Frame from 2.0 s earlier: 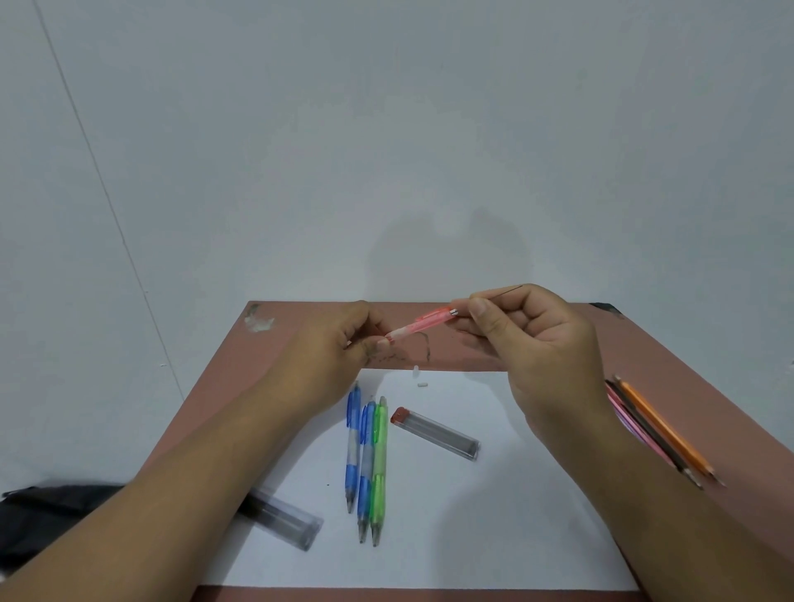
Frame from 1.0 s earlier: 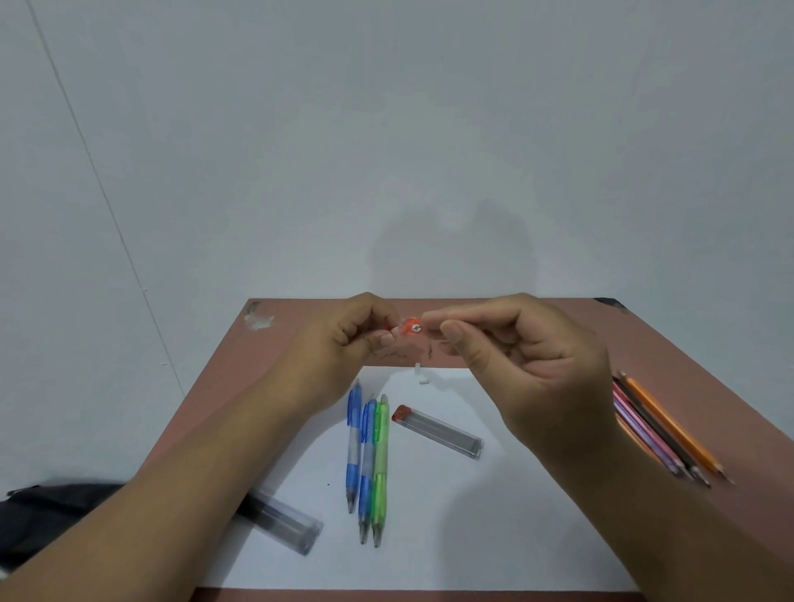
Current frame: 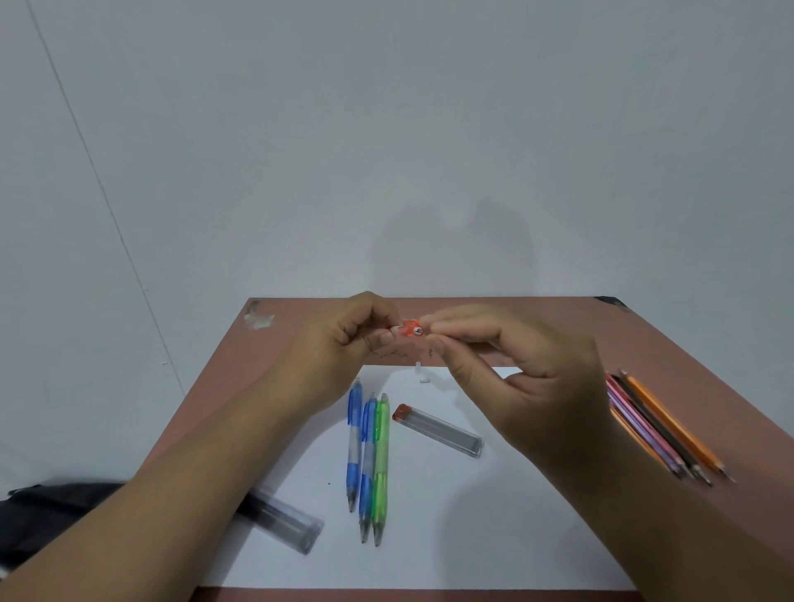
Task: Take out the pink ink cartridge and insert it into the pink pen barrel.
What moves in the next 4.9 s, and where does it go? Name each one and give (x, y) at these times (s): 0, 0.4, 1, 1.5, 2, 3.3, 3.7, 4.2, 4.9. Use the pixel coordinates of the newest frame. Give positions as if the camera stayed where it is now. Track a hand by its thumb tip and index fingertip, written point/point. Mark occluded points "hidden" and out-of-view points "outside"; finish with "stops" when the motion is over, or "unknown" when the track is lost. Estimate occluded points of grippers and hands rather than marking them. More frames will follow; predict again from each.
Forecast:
pink mechanical pencil: (407, 329) (408, 328) (409, 325) (406, 325) (408, 326) (408, 311) (415, 321) stops
thin pencil lead: (426, 331) (427, 329) (426, 328) (436, 323) (442, 318) (445, 270) (461, 292) (469, 292) hidden
right hand: (446, 330)/(440, 320) (450, 330)/(447, 318) (449, 328)/(443, 315) (456, 318)/(457, 314) (448, 319)/(450, 302) (434, 335)/(469, 244) (471, 304)/(461, 293) (482, 290)/(474, 290) (474, 302)/(464, 289)

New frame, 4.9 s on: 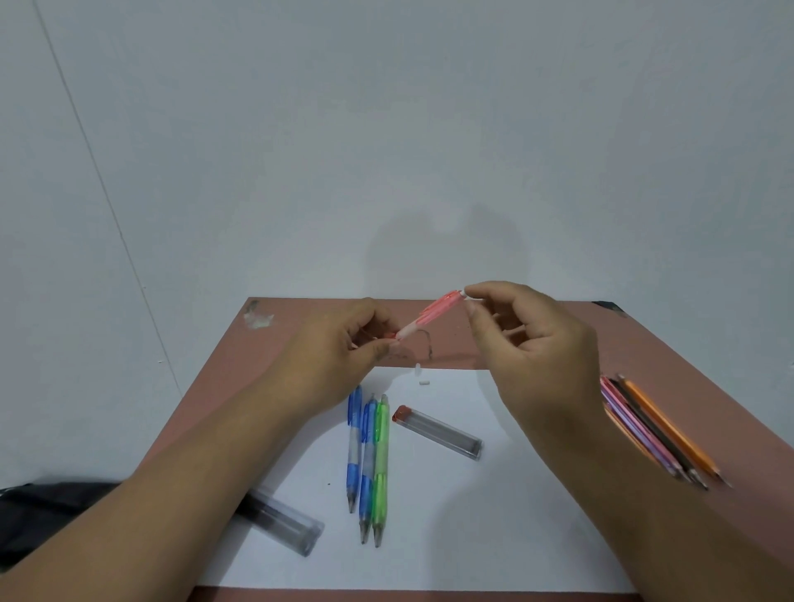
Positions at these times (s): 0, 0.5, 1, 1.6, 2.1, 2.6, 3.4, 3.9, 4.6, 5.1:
pink mechanical pencil: (417, 323) (408, 311) (398, 324) (399, 328) (397, 325) (396, 329) (381, 317) (373, 313) (383, 316) (392, 317)
small clear pencil cap: (418, 369) (418, 369) (418, 369) (418, 369) (418, 369) (418, 369) (418, 369) (426, 333) (437, 320) (450, 316)
tiny white pencil eraser: (424, 384) (424, 384) (425, 382) (431, 352) (445, 324) (443, 342) (430, 319) (419, 312) hidden hidden
left hand: (395, 343)/(399, 334) (388, 334)/(395, 328) (365, 327)/(389, 329) (370, 329)/(385, 329) (364, 326)/(381, 326) (353, 322)/(372, 324) (340, 315)/(354, 318) (330, 316)/(343, 319) (342, 317)/(356, 318) (359, 320)/(371, 318)
right hand: (476, 304)/(466, 292) (474, 309)/(475, 282) (435, 375)/(431, 386) (431, 355)/(430, 364) (457, 332)/(450, 329) (456, 346)/(448, 353) (420, 373)/(410, 347) (432, 333)/(426, 328) (436, 320)/(440, 310) (445, 309)/(445, 322)

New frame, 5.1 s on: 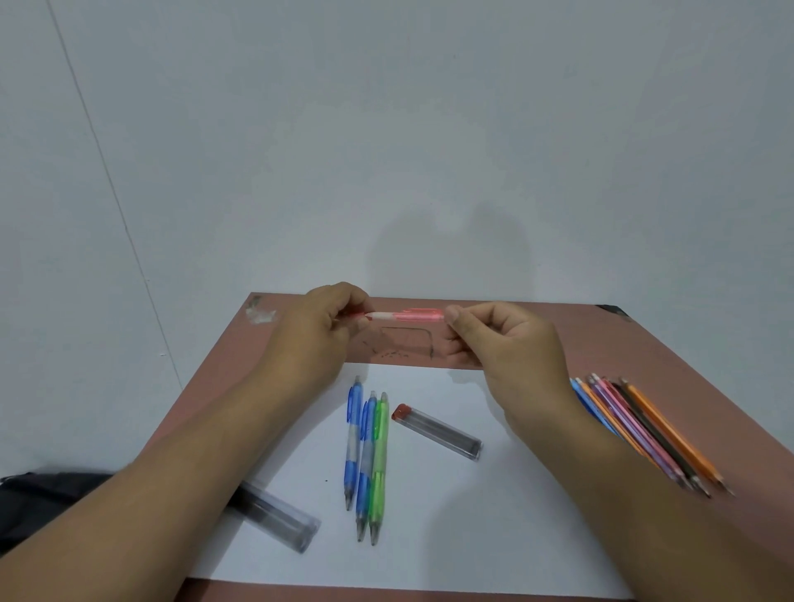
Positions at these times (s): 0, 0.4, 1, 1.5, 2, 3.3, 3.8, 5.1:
pink mechanical pencil: (395, 315) (437, 321) (532, 337) (526, 340) (515, 341) stops
small clear pencil cap: (453, 315) (503, 303) hidden hidden hidden hidden hidden hidden
left hand: (361, 317)/(373, 316) (411, 339)/(416, 327) (409, 337)/(429, 334) (407, 361)/(436, 355) (414, 376)/(456, 381) (411, 377)/(457, 383) (410, 379)/(457, 384) (422, 389)/(457, 385)
right hand: (447, 308)/(448, 321) (477, 289)/(444, 305) (585, 287)/(566, 326) (579, 289)/(559, 329) (558, 292)/(546, 331) (564, 293)/(546, 334) stops

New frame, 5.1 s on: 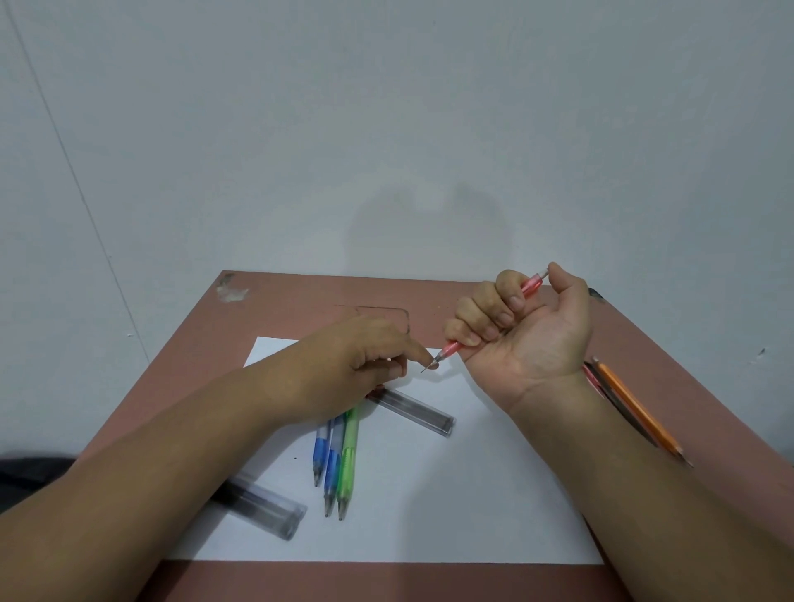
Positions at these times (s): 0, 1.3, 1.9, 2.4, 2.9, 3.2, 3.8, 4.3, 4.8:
pink mechanical pencil: (491, 317) (490, 319) (488, 321) (485, 318) (454, 288) (510, 301) (661, 390) (633, 391) (635, 411)
left hand: (395, 367)/(430, 363) (411, 370)/(434, 358) (416, 366)/(426, 361) (421, 354)/(420, 356) (412, 360)/(410, 354) (465, 369)/(468, 353) (597, 443)/(588, 382) (590, 443)/(584, 378) (343, 382)/(361, 351)
right hand: (539, 266)/(517, 311) (539, 271)/(521, 314) (535, 275)/(520, 315) (538, 267)/(514, 310) (433, 287)/(429, 264) (497, 290)/(501, 281) (667, 388)/(651, 395) (638, 391)/(657, 433) (469, 371)/(446, 359)

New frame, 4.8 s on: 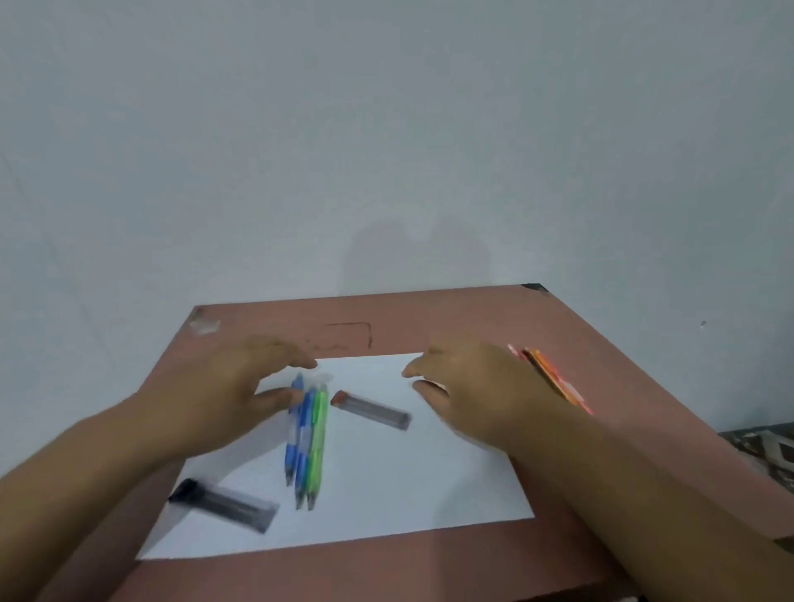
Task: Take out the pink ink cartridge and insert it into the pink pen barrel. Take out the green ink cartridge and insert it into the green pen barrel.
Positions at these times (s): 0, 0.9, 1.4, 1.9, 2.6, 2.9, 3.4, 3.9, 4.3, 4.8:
green mechanical pencil: (318, 446) (317, 442) (327, 323) (303, 325) (300, 333) (304, 335) (301, 332) (303, 331) (311, 336) (332, 348)
small clear pencil cap: hidden hidden hidden (351, 312) (369, 360) stops
tiny white pencil eraser: hidden hidden hidden (353, 313) (350, 325) (355, 328) (364, 339) (372, 377) stops
left hand: (305, 393)/(319, 364) (262, 399)/(283, 372) (302, 319)/(319, 326) (287, 336)/(298, 339) (291, 340)/(301, 340) (295, 341)/(306, 335) (291, 342)/(301, 341) (297, 340)/(305, 336) (311, 341)/(322, 331) (321, 353)/(332, 346)
right hand: (415, 370)/(397, 362) (342, 412)/(332, 409) (347, 327)/(344, 314) (365, 311)/(360, 307) (375, 361)/(367, 361) (365, 329)/(359, 331) (373, 337)/(375, 344) (385, 363)/(381, 367) (369, 332)/(355, 325) (389, 334)/(385, 344)

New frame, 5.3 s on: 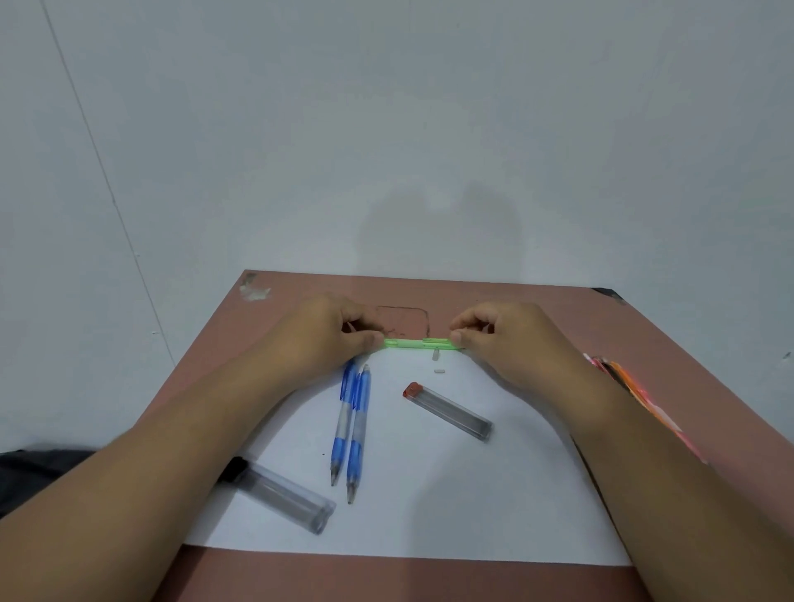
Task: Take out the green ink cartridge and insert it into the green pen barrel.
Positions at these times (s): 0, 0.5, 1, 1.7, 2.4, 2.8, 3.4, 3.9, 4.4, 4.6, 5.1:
green mechanical pencil: (411, 344) (447, 353) stops
clear lead case with red cap: (448, 411) (437, 405) (427, 353) (446, 283) (426, 307) (421, 313) (426, 307) (426, 304) (447, 292) stops
thin pencil lead: hidden hidden hidden hidden hidden hidden (405, 331) (393, 319) (409, 303) (407, 301) (406, 295)
left hand: (381, 335)/(389, 336) (400, 347)/(406, 331) (397, 330)/(414, 325) (387, 273)/(398, 275) (388, 276)/(436, 322) (391, 288)/(434, 323) (389, 294)/(424, 337) (379, 279)/(422, 317) (374, 286)/(372, 303) (383, 295)/(380, 305) (378, 288)/(377, 299)
right hand: (453, 332)/(451, 336) (432, 413)/(442, 396) (428, 364)/(437, 352) (444, 308)/(448, 281) (461, 311)/(424, 290) (462, 309)/(415, 292) (476, 312)/(416, 248) (468, 315)/(425, 279) (484, 304)/(445, 274) (481, 304)/(443, 275) (471, 308)/(439, 277)

